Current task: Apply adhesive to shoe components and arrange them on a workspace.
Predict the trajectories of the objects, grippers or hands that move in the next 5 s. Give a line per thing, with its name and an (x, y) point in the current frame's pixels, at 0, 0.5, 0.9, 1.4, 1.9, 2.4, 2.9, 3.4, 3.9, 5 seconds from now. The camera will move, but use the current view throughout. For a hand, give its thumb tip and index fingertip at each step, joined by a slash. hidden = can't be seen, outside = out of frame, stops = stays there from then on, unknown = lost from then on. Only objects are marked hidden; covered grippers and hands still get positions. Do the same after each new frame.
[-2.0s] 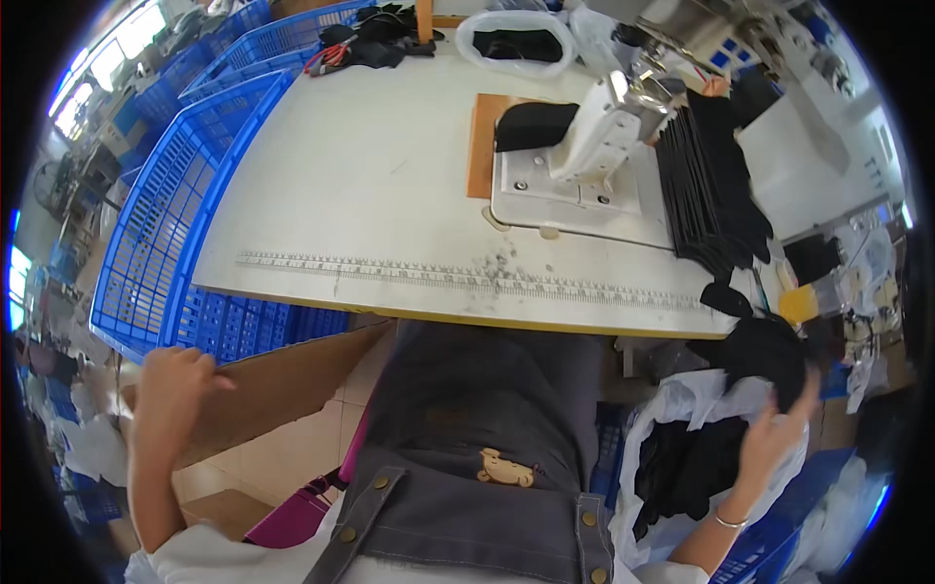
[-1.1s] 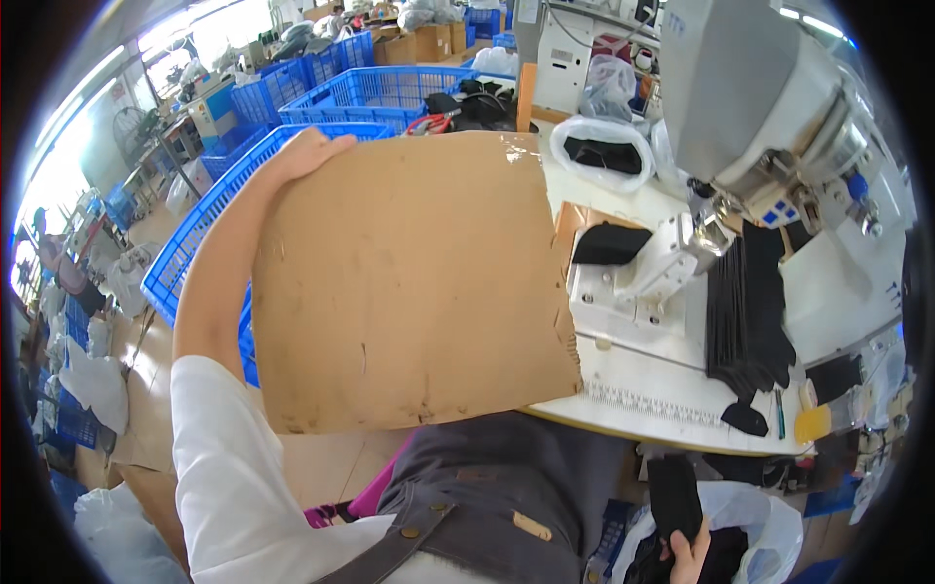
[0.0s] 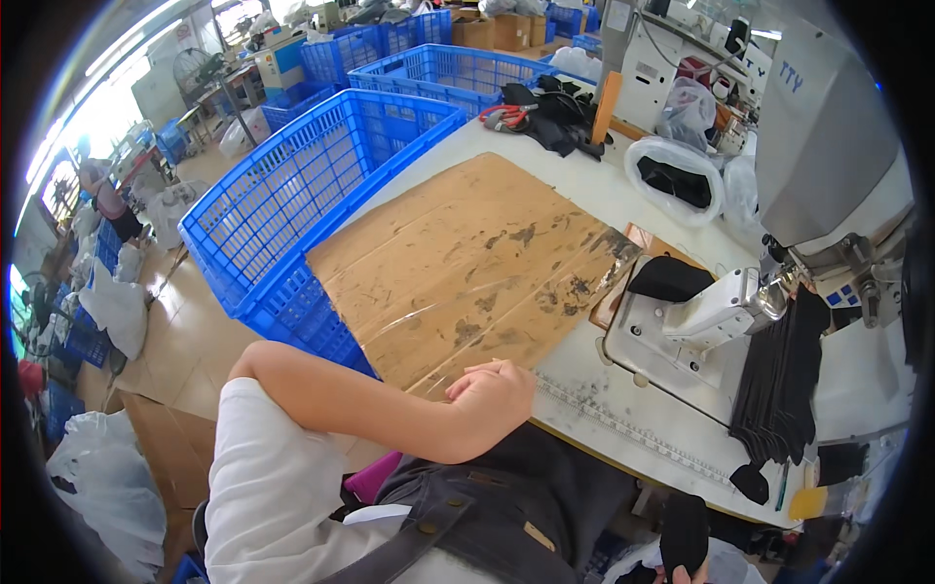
stained brown cardboard sheet: (470, 273) (453, 130) (458, 279) (476, 273) (479, 260) stops
small stack of black fabric shoe pieces: (684, 533) (679, 525) (670, 525) (664, 533) (668, 517) (631, 534) (636, 520) (635, 490) (625, 510) (663, 490)
left hand: (484, 385)/(487, 370) (319, 151)/(327, 134) (304, 293)/(320, 274) (346, 291)/(383, 271) (419, 282)/(435, 267) (608, 568)/(699, 491) (598, 550)/(619, 529) (615, 519)/(634, 477) (577, 499)/(640, 486) (532, 535)/(559, 529)
right hand: (676, 564)/(678, 542) (675, 560)/(675, 541) (670, 558)/(674, 535) (663, 562)/(670, 535) (657, 544)/(639, 542) (639, 554)/(634, 547) (673, 518)/(671, 501) (736, 544)/(766, 512) (613, 543)/(644, 500) (679, 514)/(708, 490)

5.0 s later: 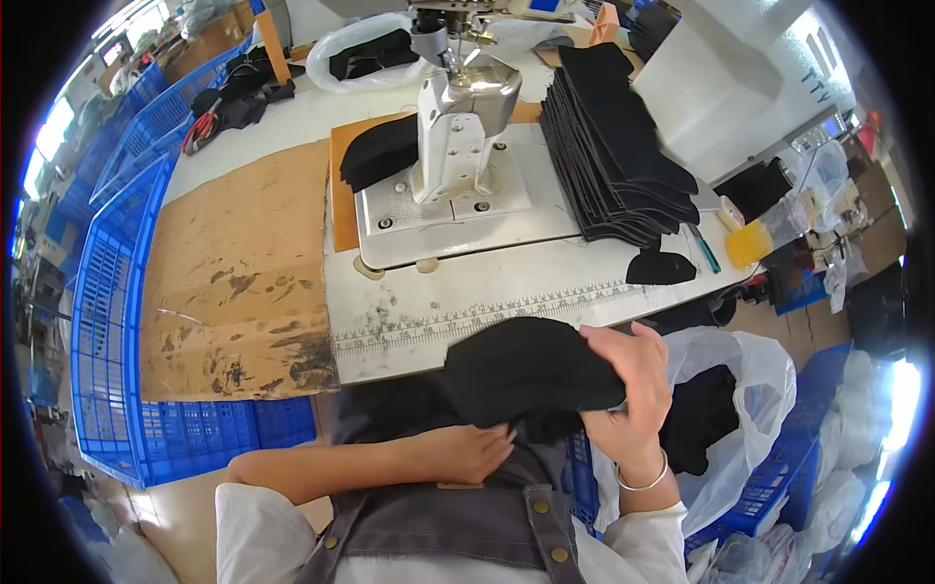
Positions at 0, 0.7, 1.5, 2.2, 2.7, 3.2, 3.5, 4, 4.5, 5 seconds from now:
small stack of black fabric shoe pieces: (533, 369) (537, 390) (332, 416) (268, 362) (288, 363) (293, 374) (281, 366) (271, 358) stops
left hand: (476, 471)/(497, 447) (535, 410)/(538, 382) (335, 460)/(336, 399) (272, 394)/(270, 321) (303, 395)/(290, 325) (292, 410)/(295, 337) (285, 393)/(288, 313) (270, 396)/(254, 297) (198, 320)/(189, 279) unknown
right hand: (582, 376)/(589, 337) (534, 416)/(551, 357) (376, 410)/(384, 380) (271, 346)/(300, 339) (365, 398)/(313, 320) (339, 409)/(312, 339) (332, 398)/(306, 325) (397, 403)/(359, 328) (511, 366)/(459, 318) (506, 341)/(464, 292)

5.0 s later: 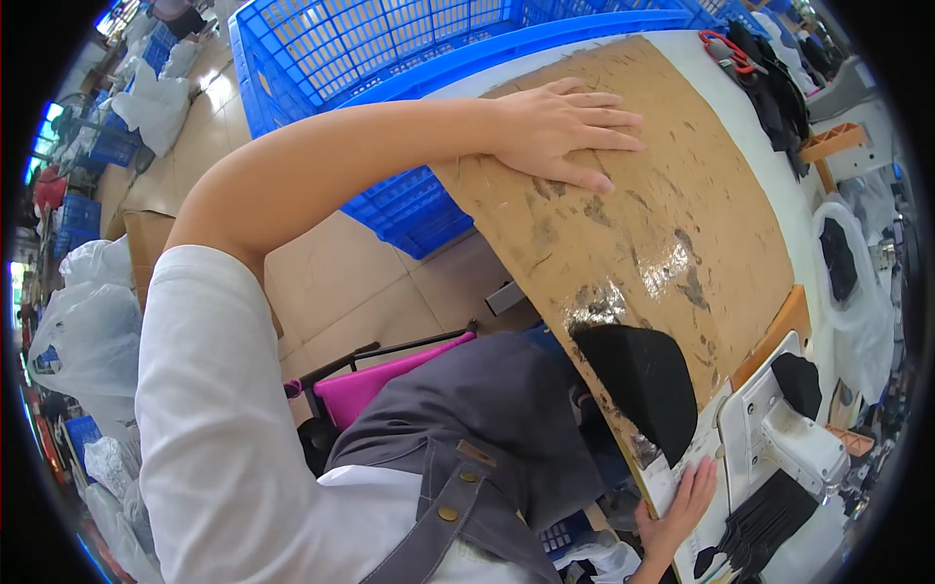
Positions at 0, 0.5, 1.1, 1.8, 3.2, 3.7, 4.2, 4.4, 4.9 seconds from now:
plastic bottle of yellow adhesive: outside outside outside outside outside outside outside outside (581, 529)
translucent white bottle cap: hidden hidden hidden hidden hidden hidden outside hidden (600, 531)
pink chair with black frame: (365, 391) (365, 391) (365, 391) (301, 406) hidden hidden hidden hidden hidden
right hand: (651, 500)/(691, 466) (653, 495)/(693, 459) (654, 493)/(693, 457) (667, 481)/(707, 450) (631, 463)/(669, 440) outside outside unknown

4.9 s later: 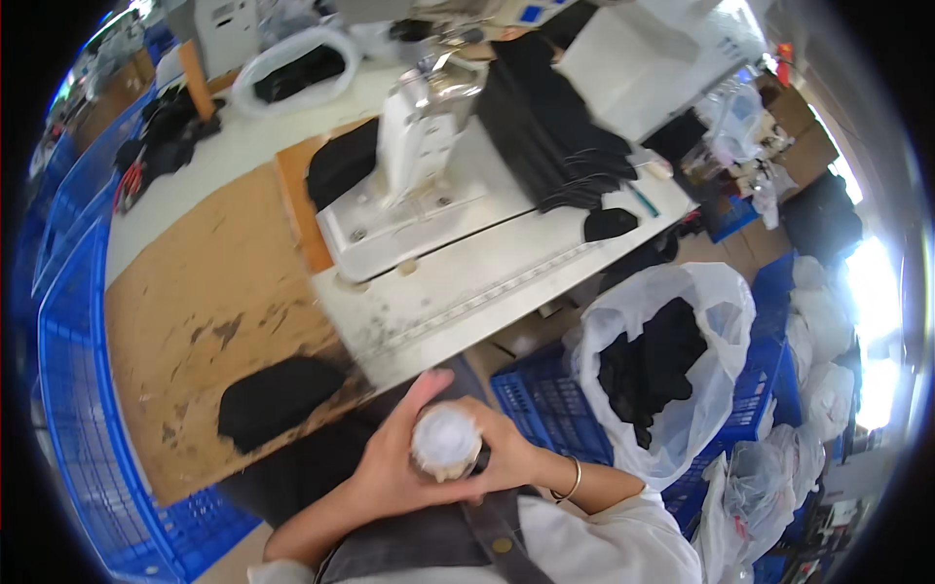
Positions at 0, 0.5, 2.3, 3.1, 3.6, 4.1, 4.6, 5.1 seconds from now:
plastic bottle of yellow adhesive: (446, 450) (442, 437) (458, 421) (486, 424) (486, 405) (488, 397) (483, 409) (477, 407)
translucent white bottle cap: (446, 435) (482, 413) (509, 243) stops
left hand: (476, 475)/(437, 382) (484, 438)/(464, 392) (474, 449)/(479, 394) (506, 440)/(500, 387) (511, 420)/(481, 372) (503, 422)/(474, 367) (496, 420)/(491, 391) (491, 422)/(485, 386)
right hand: (451, 486)/(443, 408) (466, 428)/(469, 384) (577, 294)/(580, 283) (634, 212)/(638, 213) (502, 431)/(504, 418) (512, 396)/(506, 382) (506, 403)/(509, 401) (493, 424)/(492, 374)

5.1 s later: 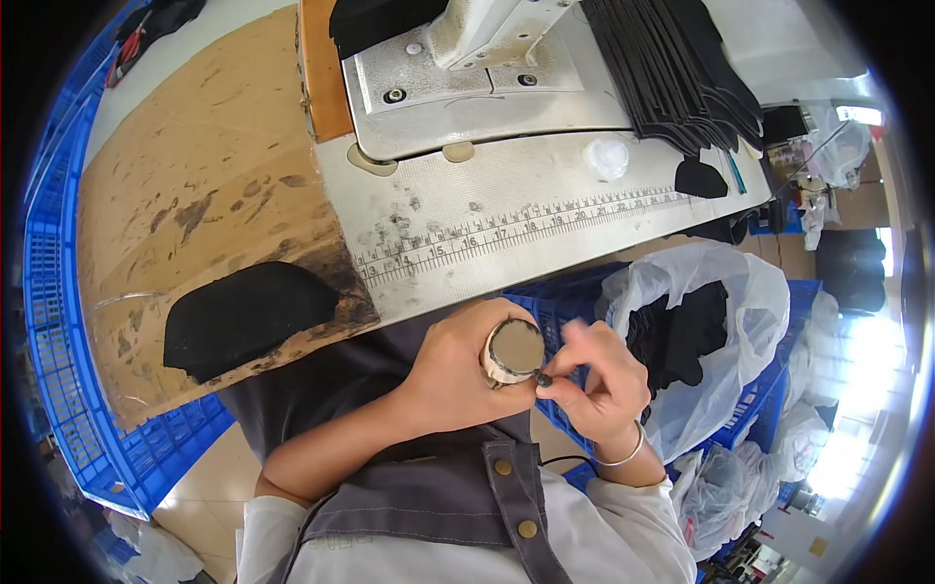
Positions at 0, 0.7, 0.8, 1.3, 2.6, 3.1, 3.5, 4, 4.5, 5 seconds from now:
plastic bottle of yellow adhesive: (510, 355) (524, 366) (527, 369) (513, 363) (532, 368) (527, 359) (541, 366) (535, 367) (532, 361) (534, 386)
left hand: (523, 379)/(528, 333) (532, 383)/(538, 343) (535, 384)/(539, 344) (520, 389)/(526, 333) (543, 385)/(533, 329) (533, 381)/(531, 323) (547, 385)/(542, 330) (541, 394)/(532, 330) (538, 391)/(532, 327) (543, 419)/(555, 362)
right hand: (529, 389)/(555, 330) (550, 384)/(558, 370) (561, 386)/(563, 372) (557, 388)/(571, 350) (592, 388)/(614, 352) (546, 377)/(551, 363) (576, 373)/(587, 375) (559, 386)/(565, 361) (554, 388)/(566, 368) (546, 419)/(558, 395)

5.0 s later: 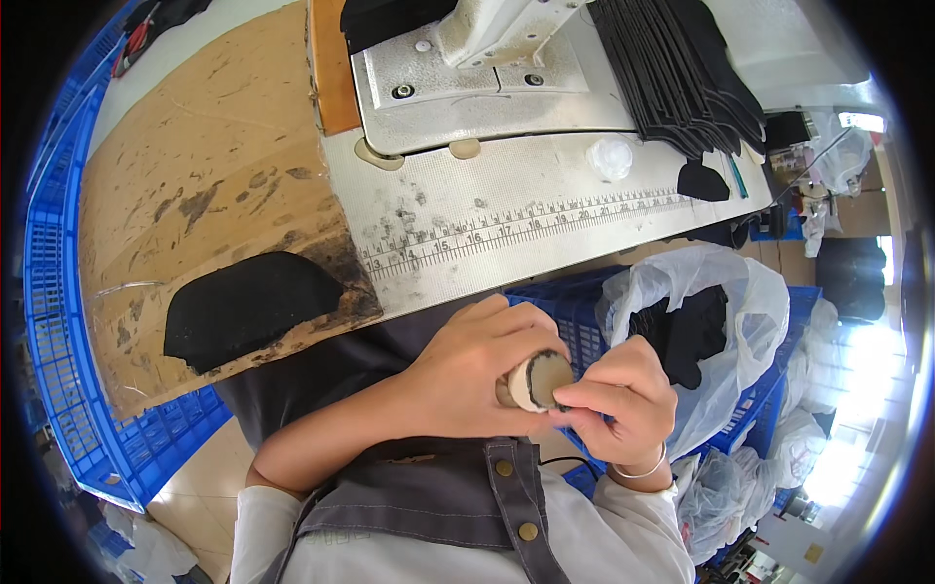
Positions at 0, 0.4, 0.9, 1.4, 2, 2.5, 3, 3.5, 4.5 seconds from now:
plastic bottle of yellow adhesive: (535, 383) (537, 373) (504, 345) (516, 352) (518, 347) (520, 353) (529, 354) stops
left hand: (543, 416)/(556, 359) (547, 399)/(555, 357) (540, 371)/(531, 335) (540, 375)/(526, 326) (541, 372)/(522, 319) (529, 389)/(539, 330) (539, 379)/(540, 323) (538, 372)/(531, 321) (553, 375)/(532, 322)
right hand: (547, 415)/(559, 391) (552, 397)/(570, 387) (694, 370)/(706, 378) (542, 386)/(558, 358) (631, 366)/(636, 365) (538, 392)/(560, 357) (555, 365)/(564, 355) (561, 382)/(577, 341) (550, 383)/(578, 351)

